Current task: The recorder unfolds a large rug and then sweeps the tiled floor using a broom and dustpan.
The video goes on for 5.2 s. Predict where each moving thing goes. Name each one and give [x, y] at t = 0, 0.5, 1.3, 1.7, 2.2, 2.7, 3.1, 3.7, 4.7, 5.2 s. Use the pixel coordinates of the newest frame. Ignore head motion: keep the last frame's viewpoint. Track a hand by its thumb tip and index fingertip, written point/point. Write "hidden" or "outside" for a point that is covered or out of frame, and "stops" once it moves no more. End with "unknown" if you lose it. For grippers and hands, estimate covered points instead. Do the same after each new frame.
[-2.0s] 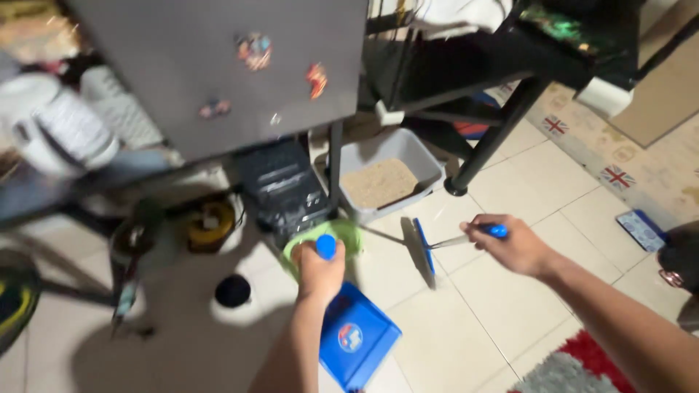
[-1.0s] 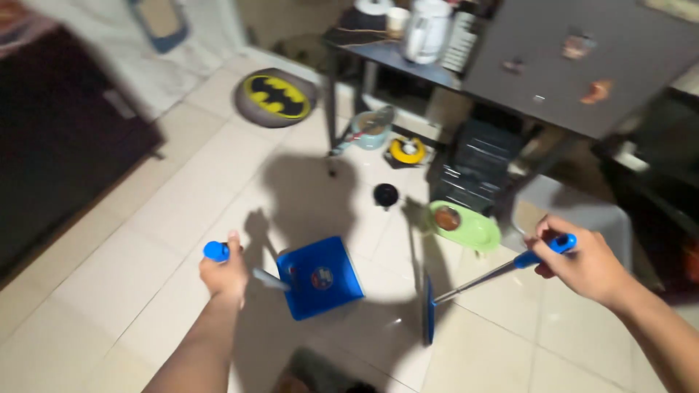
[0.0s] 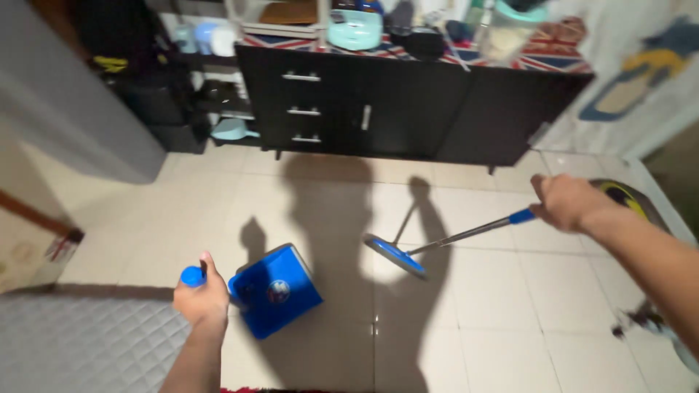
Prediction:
blue long-handled dustpan: [273, 291] [282, 299] [320, 273] [325, 285] [329, 321] [329, 324] [333, 313] [342, 312] [304, 341] [302, 346]
blue broom with metal handle: [459, 237] [378, 177] [370, 169] [392, 222] [432, 243] [435, 235] [428, 273] [443, 247] [392, 291] [396, 279]
left hand: [207, 253]/[211, 281] [185, 285]/[201, 306] [242, 323]/[250, 328] [253, 317]/[257, 319] [270, 313]/[272, 324] [273, 312]/[277, 322] [265, 311]/[272, 324] [276, 305]/[280, 319] [238, 350]/[234, 358] [243, 347]/[238, 359]
right hand: [530, 209]/[537, 192] [424, 153]/[444, 146] [401, 174]/[403, 171] [434, 217]/[438, 219] [490, 240]/[493, 238] [494, 247]/[500, 240] [476, 284]/[467, 278] [489, 263]/[485, 261] [438, 301]/[439, 297] [436, 293]/[437, 291]

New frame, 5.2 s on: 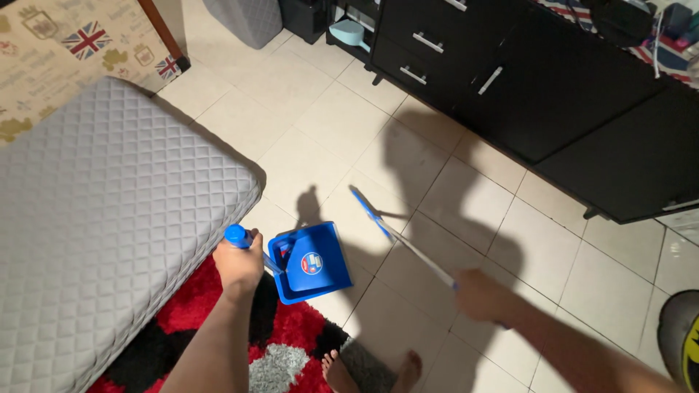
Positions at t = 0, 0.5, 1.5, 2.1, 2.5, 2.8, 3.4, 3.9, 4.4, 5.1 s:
blue long-handled dustpan: [307, 263] [308, 263] [399, 280] [513, 340] [597, 366] [610, 362] [695, 392] outside outside outside
blue broom with metal handle: [424, 259] [445, 225] [377, 161] [511, 208] [505, 198] [569, 249] [636, 245] [658, 347] outside outside
left hand: [259, 233]/[251, 240] [257, 238]/[252, 243] [394, 365]/[394, 375] outside outside outside outside outside outside outside
right hand: [456, 296]/[458, 294] [496, 256]/[481, 242] [420, 151]/[415, 152] [556, 177]/[525, 179] [537, 179]/[534, 176] [609, 221]/[595, 223] [663, 215]/[637, 216] [667, 301]/[653, 297] outside outside

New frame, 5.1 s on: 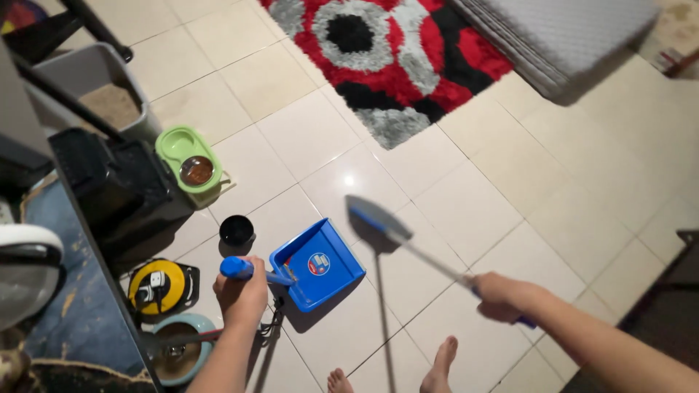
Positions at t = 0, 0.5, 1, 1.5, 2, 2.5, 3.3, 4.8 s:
blue long-handled dustpan: [315, 265] [329, 283] [354, 295] [356, 313] [353, 304] [360, 314] [417, 364] outside
blue broom with metal handle: [435, 263] [492, 259] [447, 300] [476, 269] [395, 245] [540, 328] outside outside
left hand: [256, 258]/[253, 264] [260, 269]/[255, 274] [270, 289]/[267, 295] [266, 313]/[261, 323] [275, 322]/[271, 330] [284, 319]/[275, 327] [350, 330]/[342, 327] [388, 371]/[379, 363]
right hand: [492, 301]/[470, 277] [561, 305]/[547, 281] [508, 355]/[482, 331] [526, 311]/[511, 290] [447, 272]/[425, 258] [651, 391]/[603, 353] outside outside

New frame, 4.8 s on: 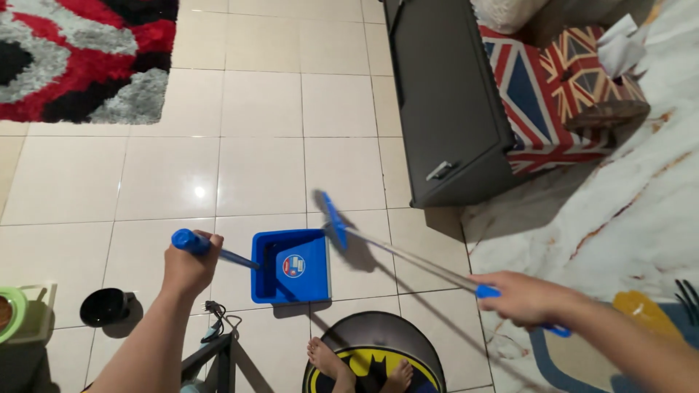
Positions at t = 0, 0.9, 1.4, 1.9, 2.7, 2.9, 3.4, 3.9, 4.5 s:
blue long-handled dustpan: [289, 266] [292, 261] [284, 190] [295, 138] [273, 124] [264, 118] [239, 117] [235, 90] [235, 89]
blue broom with metal handle: [421, 262] [446, 253] [412, 167] [391, 109] [379, 150] [356, 149] [350, 120] [385, 92] [321, 89]
left hand: [219, 238]/[215, 242] [199, 242]/[199, 247] [204, 172]/[208, 187] [224, 123]/[222, 131] [217, 115]/[221, 121] [222, 105]/[223, 116] [197, 94]/[201, 109] [176, 73]/[177, 81] [176, 74]/[177, 81]
right hand: [481, 308]/[464, 282] [488, 296]/[476, 287] [442, 213]/[439, 197] [410, 139]/[408, 133] [377, 184]/[386, 175] [356, 194]/[369, 175] [384, 142]/[386, 131] [403, 117]/[403, 117] [362, 100]/[353, 100]

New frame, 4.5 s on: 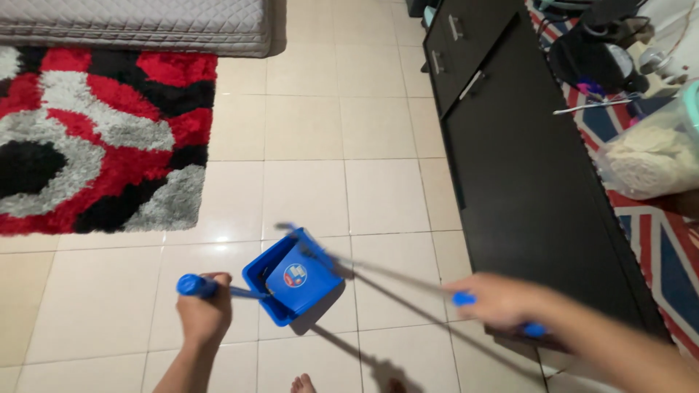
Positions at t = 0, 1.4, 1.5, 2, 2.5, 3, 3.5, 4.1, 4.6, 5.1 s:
blue long-handled dustpan: [292, 277] [256, 264] [255, 256] [242, 286] [207, 364] [204, 370] [201, 368] [155, 379] [142, 383] [162, 307]
blue broom with metal handle: [399, 278] [416, 204] [416, 205] [411, 251] [394, 355] outside outside [328, 376] [279, 352] [355, 218]
left hand: [224, 277]/[224, 280] [93, 374]/[112, 372] [90, 380]/[109, 375] [88, 372]/[92, 379] [89, 356]/[94, 354] [95, 371]/[98, 368] [93, 365]/[95, 364] outside outside [24, 321]/[35, 340]
right hand: [461, 312]/[440, 292] [470, 230]/[462, 209] [471, 232]/[463, 211] [464, 285]/[457, 261] outside/[431, 385] outside outside outside outside/[339, 369] [390, 246]/[394, 227]

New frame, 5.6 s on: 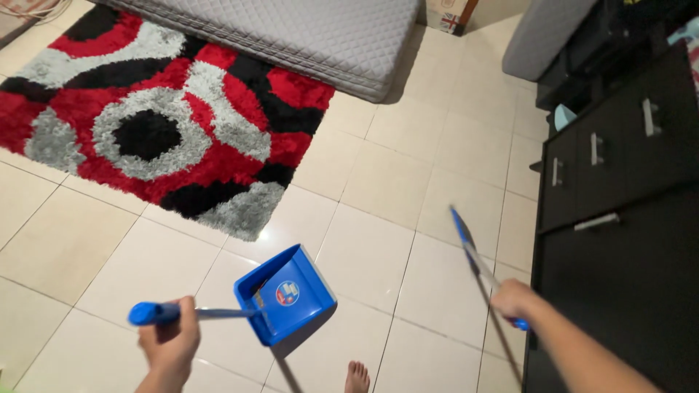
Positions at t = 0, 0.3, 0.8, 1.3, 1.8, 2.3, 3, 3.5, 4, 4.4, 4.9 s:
blue long-handled dustpan: [283, 295] [296, 287] [285, 299] [232, 357] outside outside outside outside outside outside outside
blue broom with metal handle: [483, 269] [419, 259] [426, 243] [367, 242] [310, 299] [378, 382] outside outside outside outside outside
left hand: [189, 299]/[182, 304] [199, 302]/[192, 306] [191, 316]/[186, 323] outside outside outside outside outside outside outside outside
right hand: [497, 302]/[501, 310] [466, 311]/[449, 283] [487, 268]/[477, 256] [414, 270]/[410, 265] [390, 294]/[380, 280] outside outside outside outside/[413, 390] [386, 384]/[383, 373] outside

